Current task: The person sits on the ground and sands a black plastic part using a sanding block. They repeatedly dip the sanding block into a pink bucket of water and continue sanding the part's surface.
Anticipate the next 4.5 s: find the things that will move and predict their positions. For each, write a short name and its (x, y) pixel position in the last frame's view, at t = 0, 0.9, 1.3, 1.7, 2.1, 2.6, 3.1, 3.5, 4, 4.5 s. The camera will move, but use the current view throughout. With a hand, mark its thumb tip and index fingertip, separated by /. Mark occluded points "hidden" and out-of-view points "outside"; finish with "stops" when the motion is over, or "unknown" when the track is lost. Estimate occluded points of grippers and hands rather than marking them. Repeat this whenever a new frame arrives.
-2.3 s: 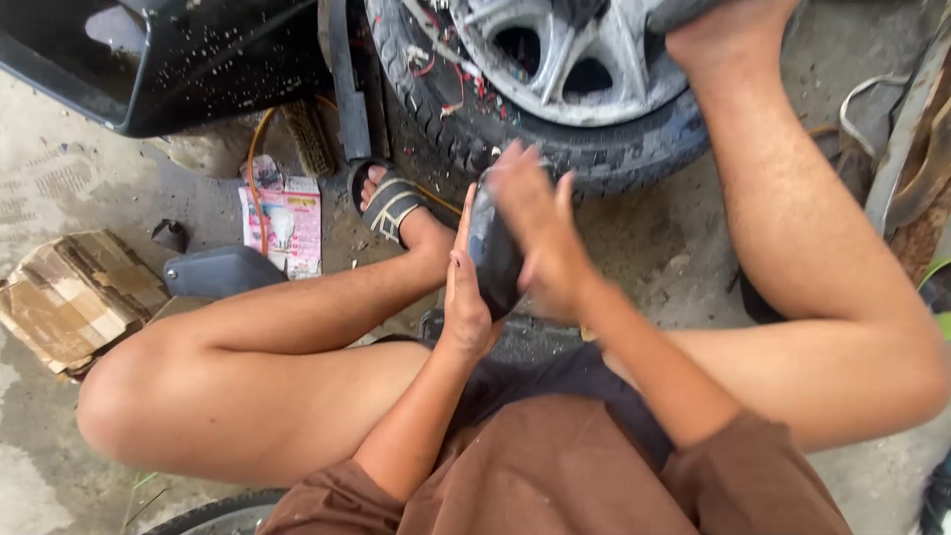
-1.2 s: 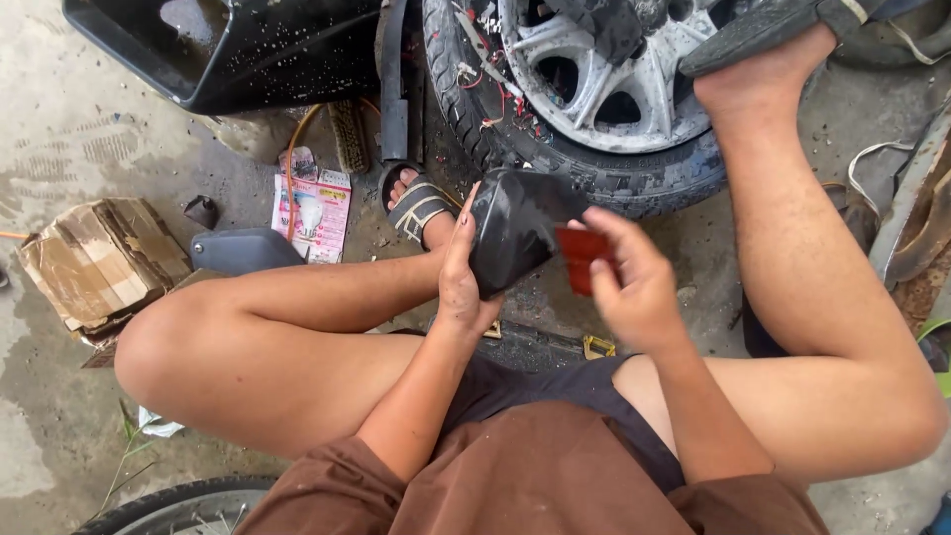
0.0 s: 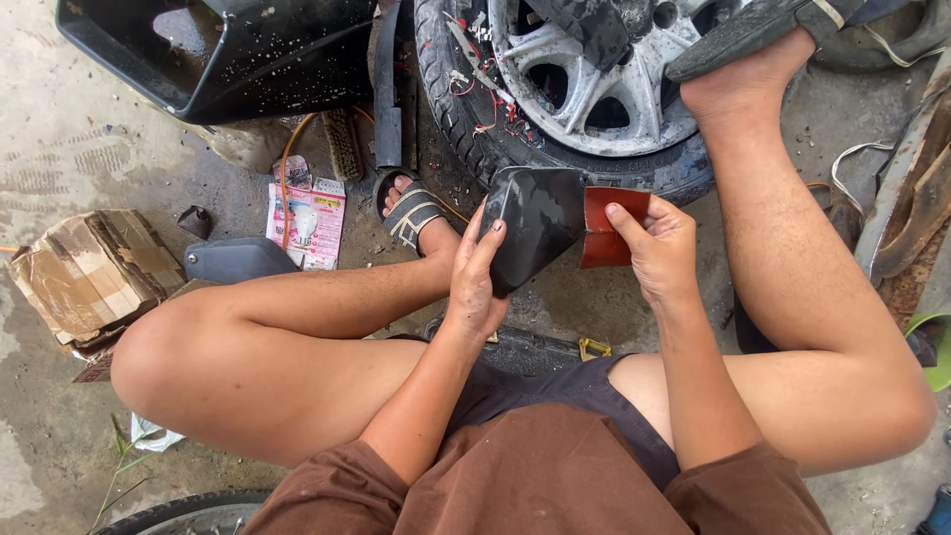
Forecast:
black plastic side cover: (532, 223) (514, 239) (551, 257) (564, 263) (567, 237) (547, 240) (532, 258) (531, 221) (533, 205) (542, 221)
red folded sandpaper: (612, 226) hidden hidden (594, 273) hidden hidden hidden hidden hidden hidden
left hand: (501, 223)/(492, 192) (514, 231)/(507, 204) (546, 258)/(556, 233) (568, 264)/(575, 233) (575, 230)/(578, 217) (562, 250)/(561, 215) (531, 242)/(544, 227) (530, 240)/(548, 217) (501, 204)/(546, 210) (500, 208)/(528, 205)
right hand: (603, 205)/(610, 196) (549, 303)/(530, 207) (585, 351)/(579, 231) (596, 326)/(591, 227) (594, 271)/(586, 197) (568, 254)/(570, 193) (536, 319)/(522, 232) (561, 235)/(550, 174) (539, 330)/(525, 209) (566, 251)/(571, 180)

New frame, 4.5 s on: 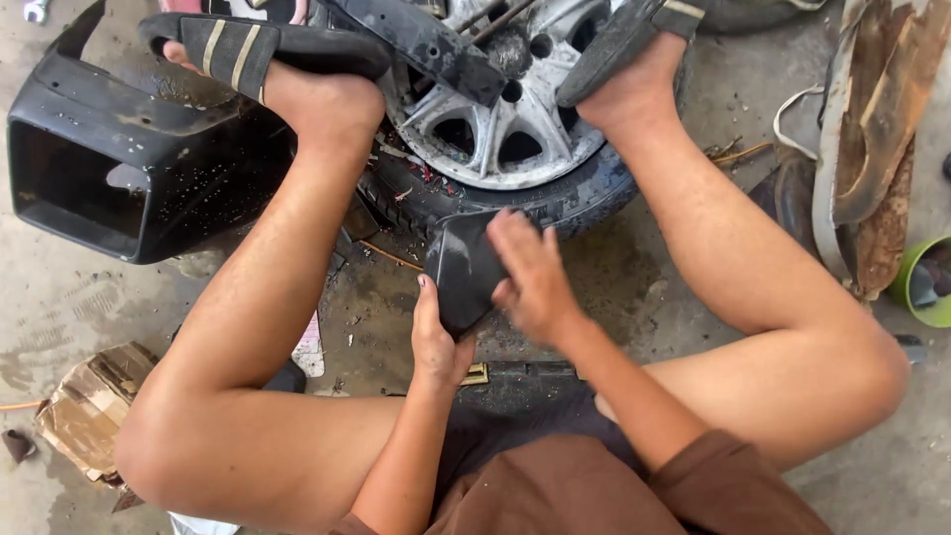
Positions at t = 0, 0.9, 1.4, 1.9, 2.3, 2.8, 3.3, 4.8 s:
black plastic side cover: (470, 270) (478, 264) (480, 260) (483, 261) (488, 254) (486, 259) (485, 243) (478, 253)
left hand: (422, 272)/(457, 257) (420, 276)/(458, 280) (439, 278)/(471, 276) (440, 280)/(471, 270) (452, 282)/(485, 259) (433, 294)/(488, 263) (424, 294)/(471, 282) (446, 280)/(475, 275)
right hand: (493, 296)/(489, 225) (477, 326)/(477, 254) (480, 325)/(473, 245) (496, 282)/(491, 225) (489, 294)/(495, 215) (492, 317)/(476, 243) (459, 425)/(436, 314) (475, 299)/(479, 235)

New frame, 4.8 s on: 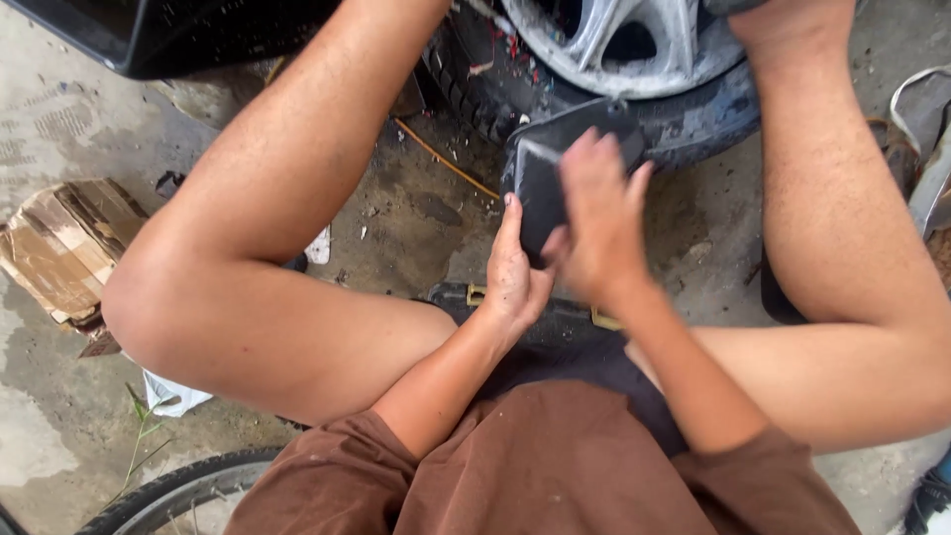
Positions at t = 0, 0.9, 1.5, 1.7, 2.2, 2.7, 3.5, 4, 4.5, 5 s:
black plastic side cover: (553, 171) (558, 171) (557, 178) (571, 158) (557, 177) (573, 163) (567, 170) (566, 171) (599, 159) (633, 175)
red folded sandpaper: hidden hidden hidden hidden hidden (552, 216) (644, 225) (656, 227) (629, 250) (663, 251)
left hand: (511, 194)/(538, 195) (516, 191)/(539, 189) (506, 189)/(530, 190) (506, 198)/(523, 199) (504, 191)/(540, 188) (481, 196)/(531, 207) (502, 171)/(540, 170) (547, 211)/(527, 169) (538, 246)/(531, 152) (621, 243)/(589, 174)
right hand: (546, 224)/(564, 149) (600, 177)/(612, 111) (583, 183)/(600, 122) (513, 294)/(519, 199) (577, 189)/(599, 116) (489, 347)/(497, 231) (665, 214)/(646, 169) (685, 183)/(646, 173) (632, 199)/(620, 190) (675, 198)/(652, 187)

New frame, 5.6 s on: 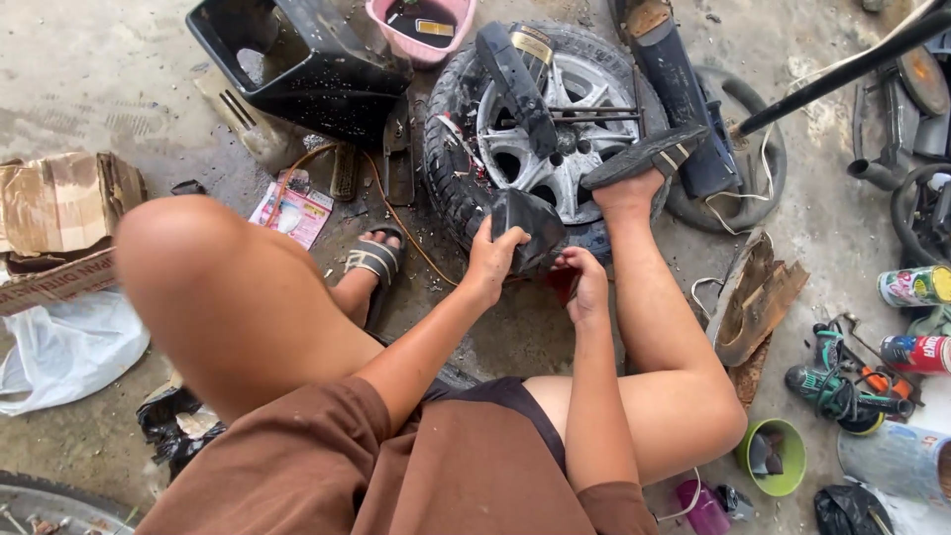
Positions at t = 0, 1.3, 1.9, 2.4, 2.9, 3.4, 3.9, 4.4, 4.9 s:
black plastic side cover: (528, 227) (618, 218) (607, 196) (600, 185) (609, 192) (630, 197) (642, 196) (597, 188) (543, 138)
red folded sandpaper: (562, 279) hidden hidden hidden hidden hidden hidden hidden (547, 197)
pink plastic bucket: (421, 21) (421, 21) (423, 9) (416, 20) outside outside (487, 87) (488, 72) (488, 72)
left hand: (525, 235)/(512, 221) (535, 182)/(553, 194) (443, 43)/(429, 64) (423, 61)/(391, 54) (423, 17)/(402, 3) (395, 0)/outside (440, 92)/(446, 82) (520, 53)/(503, 50) (529, 131)/(524, 106)
right hand: (568, 257)/(563, 252) (645, 217)/(622, 208) (625, 193)/(613, 191) (616, 179)/(608, 185) (625, 189)/(617, 189) (650, 196)/(636, 189) (670, 191)/(654, 187) (622, 184)/(606, 178) (577, 133)/(547, 124)

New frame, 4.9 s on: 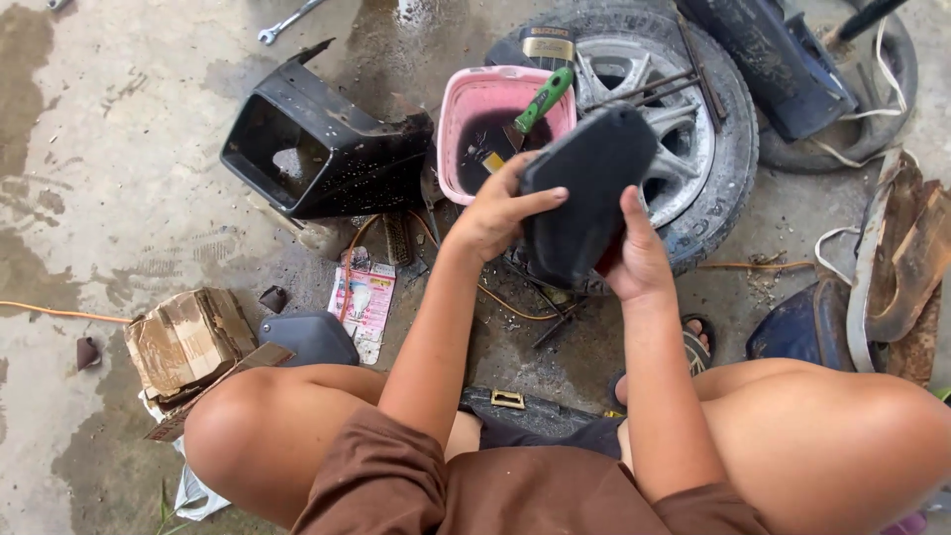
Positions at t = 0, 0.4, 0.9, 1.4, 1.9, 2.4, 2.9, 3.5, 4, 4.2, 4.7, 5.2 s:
black plastic side cover: (587, 190) (354, 148) (366, 155) (460, 137) outside (620, 2) outside outside outside outside outside outside
red folded sandpaper: (609, 256) (506, 160) (500, 176) (478, 118) hidden hidden hidden hidden hidden hidden hidden hidden
left hand: (569, 192)/(556, 155) (348, 151)/(316, 141) (364, 150)/(340, 140) (443, 120)/(448, 120) outside outside outside outside outside outside outside outside
right hand: (627, 180)/(588, 171) (511, 155)/(515, 126) (498, 181)/(499, 156) (481, 123)/(465, 123) outside outside outside outside outside outside (656, 2)/outside (574, 54)/outside

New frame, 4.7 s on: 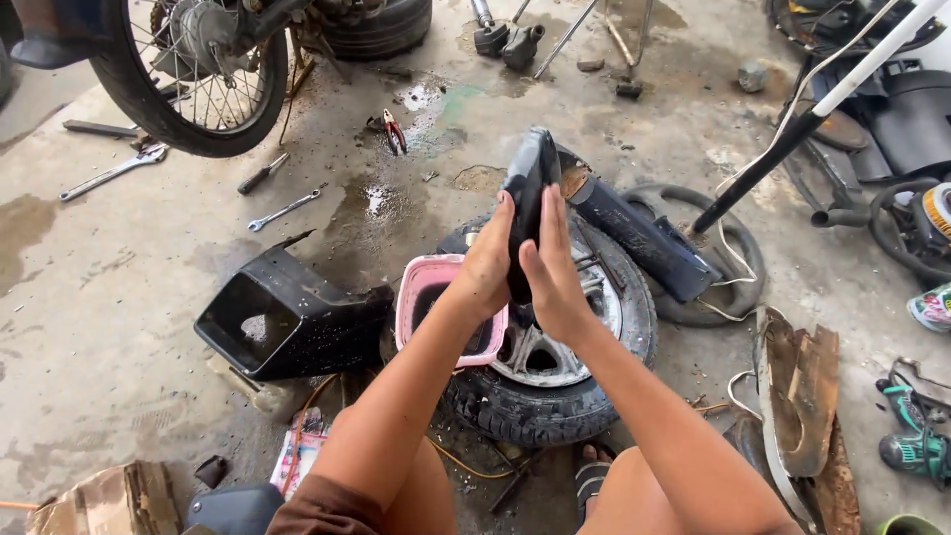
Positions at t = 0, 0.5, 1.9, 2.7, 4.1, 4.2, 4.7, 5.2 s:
black plastic side cover: (529, 208) (516, 222) (430, 229) (378, 218) (439, 236) (438, 241) (435, 242) (439, 249)
red folded sandpaper: hidden hidden (461, 277) (448, 325) (444, 193) (440, 200) (417, 222) hidden
left hand: (533, 188)/(574, 211) (492, 191)/(519, 224) (403, 189)/(407, 197) (318, 202)/(345, 211) (395, 179)/(460, 185) (385, 183)/(451, 187) (392, 207)/(433, 200) (398, 198)/(447, 193)
right hand: (524, 242)/(544, 190) (481, 267)/(507, 179) (458, 233)/(438, 246) (445, 327)/(440, 315) (454, 209)/(436, 181) (451, 212)/(430, 190) (434, 239)/(413, 187) (444, 229)/(420, 160)

